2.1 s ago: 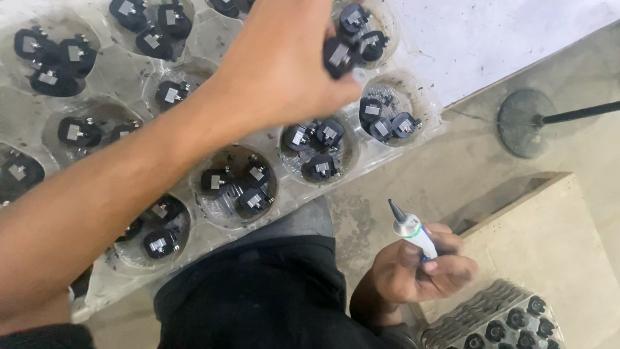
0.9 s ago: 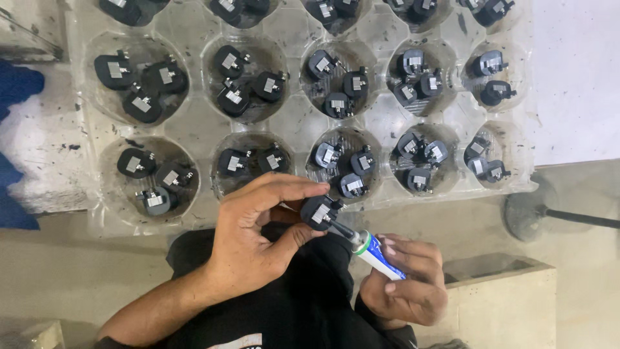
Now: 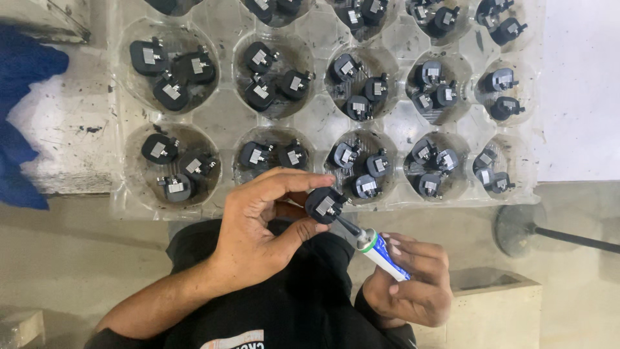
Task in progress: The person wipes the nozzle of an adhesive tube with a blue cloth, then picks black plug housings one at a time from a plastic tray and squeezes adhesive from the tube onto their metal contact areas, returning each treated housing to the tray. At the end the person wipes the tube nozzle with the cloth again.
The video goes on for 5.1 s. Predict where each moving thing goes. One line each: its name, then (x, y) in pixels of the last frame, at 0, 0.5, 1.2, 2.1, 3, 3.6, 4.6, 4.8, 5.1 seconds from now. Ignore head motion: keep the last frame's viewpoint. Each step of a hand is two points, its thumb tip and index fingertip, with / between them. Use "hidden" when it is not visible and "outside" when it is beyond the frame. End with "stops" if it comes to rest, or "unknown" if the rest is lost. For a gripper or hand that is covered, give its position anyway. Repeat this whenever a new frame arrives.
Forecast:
white and blue adhesive tube: (376, 250) (389, 258) (380, 244) (509, 313) (508, 290) (508, 293) (392, 233) stops
black plug housing: (325, 205) (336, 222) (334, 215) hidden (486, 110) stops
black plug housing: (485, 158) (485, 158) (485, 158) (485, 158) (469, 188) (450, 222) (345, 190) stops
left hand: (320, 223)/(328, 180) (336, 243)/(344, 199) (323, 228)/(340, 199) (496, 137)/(493, 107) (477, 173)/(491, 169) (475, 234)/(482, 219) (343, 202)/(352, 164) (346, 207)/(355, 168) (340, 211)/(353, 170)
right hand: (389, 243)/(401, 276) (401, 251)/(420, 285) (394, 236)/(407, 271) (513, 324)/outside (511, 297)/(520, 321) (517, 297)/(527, 322) (409, 232)/(417, 262) (414, 236)/(415, 268) (412, 237)/(416, 271)

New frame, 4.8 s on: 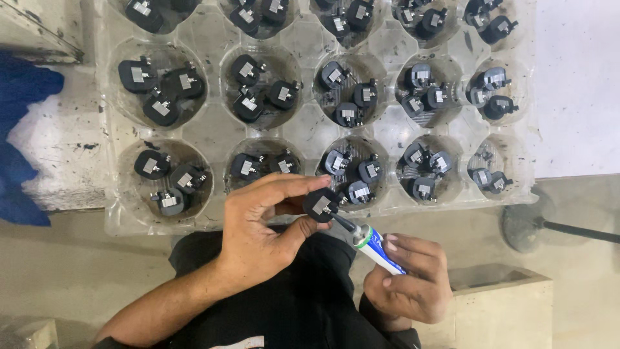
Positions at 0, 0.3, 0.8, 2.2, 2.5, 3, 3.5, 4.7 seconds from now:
white and blue adhesive tube: (371, 244) (370, 244) (373, 246) (498, 301) (508, 329) (519, 324) (536, 340) (410, 311)
black plug housing: (321, 205) (320, 203) (324, 204) (383, 236) (486, 184) hidden hidden (488, 168)
black plug housing: (481, 178) (481, 178) (481, 178) (481, 178) (481, 178) (481, 178) hidden (368, 269)
left hand: (320, 217)/(326, 179) (315, 221)/(324, 181) (326, 226)/(328, 183) (395, 257)/(408, 224) (489, 202)/(519, 188) (504, 188)/(505, 187) (514, 229)/(524, 212) (364, 283)/(382, 252)
right hand: (392, 244)/(393, 276) (390, 245)/(394, 278) (389, 244)/(396, 279) (503, 307)/(512, 330) outside (518, 328)/outside (533, 347)/outside (427, 308)/(433, 346)

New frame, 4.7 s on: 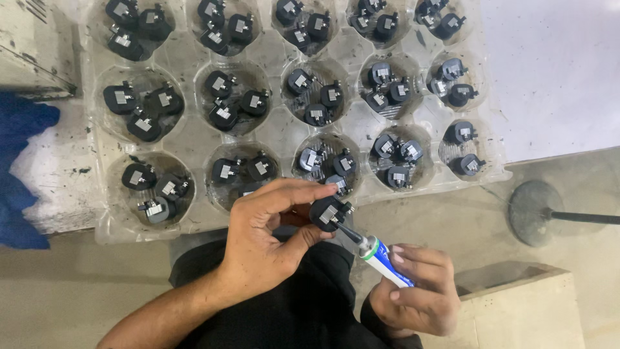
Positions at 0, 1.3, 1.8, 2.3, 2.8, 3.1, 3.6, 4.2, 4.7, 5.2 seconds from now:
white and blue adhesive tube: (378, 257) (395, 269) (389, 256) (471, 287) (520, 308) (527, 298) (527, 293) (468, 264) (357, 234) (326, 223)
black plug housing: (327, 213) (341, 235) (341, 229) (376, 230) hidden hidden hidden (457, 144) stops
black plug housing: (469, 165) (469, 165) (469, 165) (469, 165) (469, 165) (469, 165) (442, 187) (393, 226) (298, 202) (275, 189)
left hand: (325, 227)/(333, 188) (340, 253)/(348, 212) (332, 242)/(345, 211) (377, 247)/(385, 210) (469, 181)/(469, 157) (462, 182)/(460, 151) (496, 167)/(494, 168) (407, 243)/(422, 214) (299, 214)/(299, 171) (265, 199)/(263, 155)
right hand: (395, 251)/(402, 286) (405, 263)/(420, 295) (399, 250)/(412, 285) (476, 284)/(491, 313) (523, 315)/(532, 341) (528, 302)/(540, 327) (530, 298)/(537, 323) (468, 268)/(487, 291) (366, 229)/(388, 253) (339, 227)/(349, 246)

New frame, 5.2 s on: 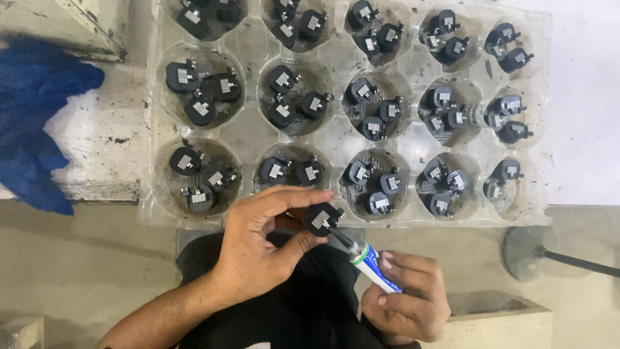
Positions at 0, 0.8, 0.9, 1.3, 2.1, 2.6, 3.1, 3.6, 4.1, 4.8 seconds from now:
white and blue adhesive tube: (368, 264) (362, 261) (362, 261) (379, 267) (372, 252) (375, 261) outside outside outside (194, 309)
black plug housing: (321, 219) (310, 210) (310, 211) (323, 227) (322, 223) (324, 233) (444, 250) (477, 225) (497, 209) (497, 209)
left hand: (318, 234)/(327, 194) (308, 230)/(314, 187) (311, 231)/(316, 188) (321, 246)/(330, 206) (315, 238)/(328, 205) (314, 243)/(334, 219) (434, 267)/(454, 237) (502, 223)/(513, 217) (475, 283)/(489, 261) (184, 308)/(176, 295)
right hand: (380, 270)/(390, 293) (374, 267)/(385, 293) (376, 265)/(387, 292) (388, 260)/(401, 295) (384, 248)/(393, 284) (389, 258)/(402, 293) outside outside outside (220, 331)/(248, 333)

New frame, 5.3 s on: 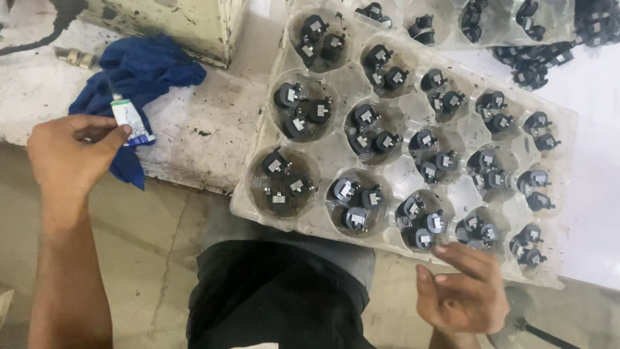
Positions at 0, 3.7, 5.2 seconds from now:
white and blue adhesive tube: (129, 119) hidden (16, 97)
clear plastic tray of plug housings: (460, 17) (417, 154) (382, 119)
left hand: (124, 130)/(111, 123) (241, 133)/(224, 143) outside
right hand: (426, 260)/(446, 271) (566, 223)/(567, 217) (21, 99)/(47, 97)

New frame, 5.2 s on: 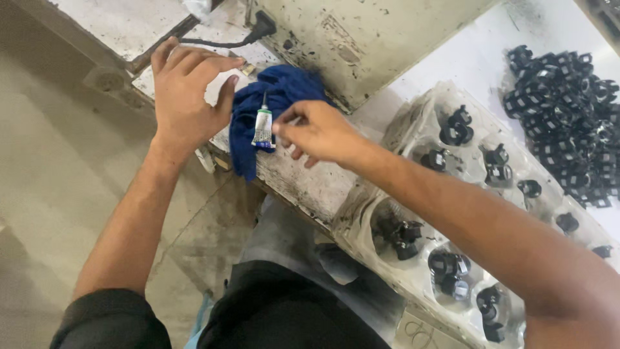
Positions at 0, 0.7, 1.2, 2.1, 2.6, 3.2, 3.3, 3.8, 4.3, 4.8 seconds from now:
white and blue adhesive tube: (263, 126) (286, 116) (379, 124) (305, 130) (304, 164) (332, 292) (339, 309) outside outside outside
blue cloth: (269, 105) (262, 101) (273, 112) (278, 122) (254, 153) (255, 204) (255, 216) (244, 247) (255, 264) (256, 256)
left hand: (226, 81)/(235, 70) (242, 67)/(249, 51) (288, 86)/(285, 66) (291, 129)/(284, 102) (275, 162)/(257, 148) (297, 296)/(279, 264) (299, 319)/(281, 292) outside outside (265, 339)/(269, 322)
right hand: (275, 133)/(281, 133) (281, 116)/(304, 103) (368, 122)/(389, 114) (304, 141)/(310, 105) (325, 187)/(347, 144) (372, 292)/(367, 276) (373, 308)/(366, 289) outside outside outside

